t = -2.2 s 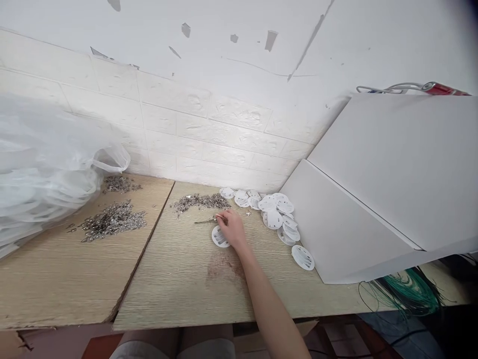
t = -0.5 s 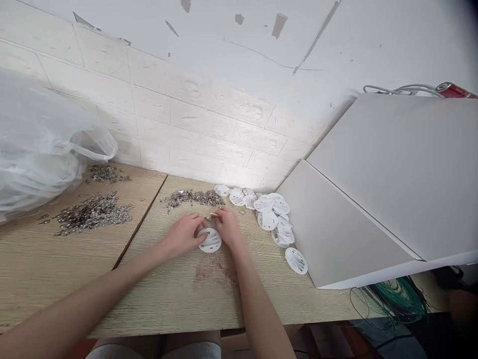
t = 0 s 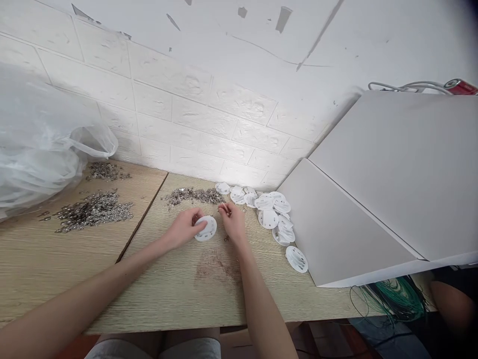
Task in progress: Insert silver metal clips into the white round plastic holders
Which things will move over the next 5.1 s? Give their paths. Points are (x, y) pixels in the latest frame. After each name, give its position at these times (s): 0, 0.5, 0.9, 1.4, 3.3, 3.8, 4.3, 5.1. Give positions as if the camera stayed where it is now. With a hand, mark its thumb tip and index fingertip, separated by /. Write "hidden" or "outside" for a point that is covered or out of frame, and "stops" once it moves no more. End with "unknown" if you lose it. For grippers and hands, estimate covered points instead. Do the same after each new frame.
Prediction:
white round plastic holder: (205, 227) (203, 216) (205, 218) (205, 218) (201, 221) (201, 222) (201, 221) (203, 215)
left hand: (208, 223)/(202, 223) (206, 212)/(194, 215) (211, 213)/(198, 217) (210, 213)/(206, 206) (207, 213)/(207, 216) (209, 213)/(208, 217) (207, 210)/(208, 215) (208, 211)/(209, 210)
right hand: (221, 208)/(219, 212) (214, 211)/(210, 207) (211, 213)/(207, 209) (210, 213)/(211, 211) unknown

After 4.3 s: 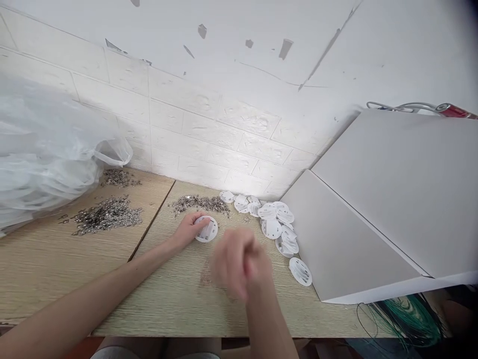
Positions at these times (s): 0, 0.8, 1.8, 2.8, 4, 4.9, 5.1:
thin wooden stick: hidden (220, 218) (220, 218) (230, 213) (214, 219) (228, 217) (226, 215)
left hand: (213, 218)/(212, 223) (214, 219)/(214, 218) (207, 208)/(208, 216) (210, 223)/(209, 213) (205, 221)/(203, 220) (210, 221)/(210, 217) (211, 221)/(211, 213)

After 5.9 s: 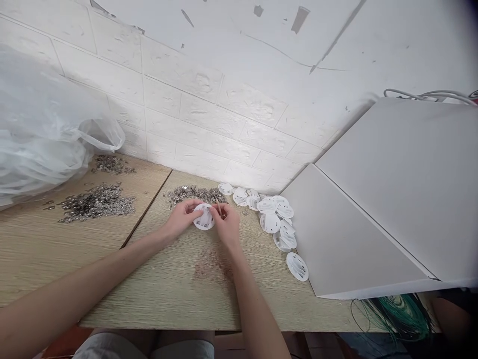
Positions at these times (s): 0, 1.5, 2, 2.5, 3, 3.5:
white round plastic holder: (204, 216) (212, 210) (204, 206) stops
thin wooden stick: (217, 209) (218, 225) (212, 208) (211, 212) stops
left hand: (209, 211)/(208, 206) (211, 211)/(214, 201) (204, 198)/(208, 200) stops

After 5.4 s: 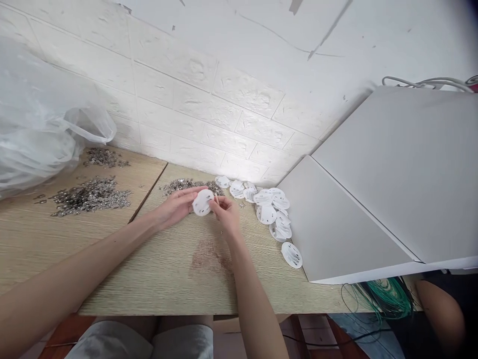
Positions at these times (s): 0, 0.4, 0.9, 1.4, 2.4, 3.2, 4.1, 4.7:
white round plastic holder: (203, 202) (199, 206) (198, 208) (196, 229) (194, 234) (201, 221) stops
thin wooden stick: (217, 199) (207, 206) (209, 204) (212, 211) (210, 217) (214, 212) stops
left hand: (200, 192)/(209, 190) (202, 202)/(202, 203) (201, 203)/(202, 205) unknown
right hand: (211, 200)/(209, 203) (205, 204)/(204, 205) (204, 204)/(203, 203) (202, 221)/(206, 229) (200, 225)/(205, 230) (207, 214)/(213, 222) (212, 210)/(219, 219) (212, 210)/(214, 220)

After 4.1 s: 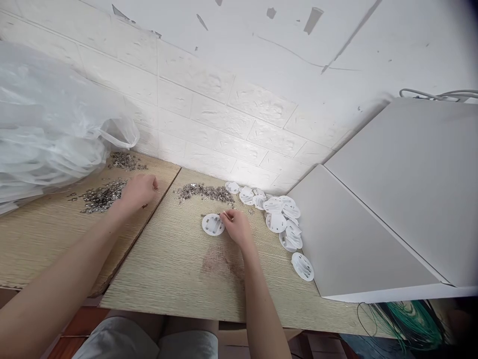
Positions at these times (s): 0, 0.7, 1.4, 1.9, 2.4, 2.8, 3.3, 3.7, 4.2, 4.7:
thin wooden stick: (226, 214) (226, 216) (226, 216) (227, 216) (230, 210) (217, 212) stops
small silver metal clip: hidden hidden hidden (157, 187) (193, 191) (210, 208) (213, 208) (213, 208) (213, 210) (214, 213)
right hand: (223, 214)/(229, 224) (223, 215)/(224, 225) (222, 215)/(226, 225) (223, 215)/(225, 225) (226, 210)/(226, 219) (212, 211)/(209, 212) (216, 208)/(214, 212) (215, 210)/(210, 210) (214, 208)/(209, 211) (215, 211)/(215, 218)

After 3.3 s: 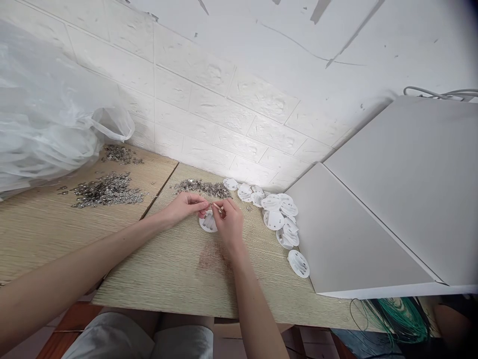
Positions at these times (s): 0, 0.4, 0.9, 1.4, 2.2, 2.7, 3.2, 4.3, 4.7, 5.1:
white round plastic holder: (210, 221) (210, 221) (210, 221) (210, 221) (210, 221) (213, 215) (212, 214) (211, 209) (209, 206) (209, 203)
left hand: (212, 205)/(210, 209) (213, 206)/(211, 210) (216, 210)/(212, 210) (216, 215)/(213, 216) (210, 235)/(216, 205) (215, 217)/(216, 201) (215, 217)/(216, 204) (214, 207)/(215, 201) (210, 200)/(212, 198) (209, 196)/(213, 196)
right hand: (214, 205)/(212, 209) (213, 206)/(208, 206) (212, 205)/(207, 208) (213, 208)/(212, 215) (220, 207)/(220, 214) (219, 208)/(219, 215) (219, 207)/(217, 211) (218, 205)/(218, 214) (216, 206)/(214, 214) (217, 206)/(212, 210)

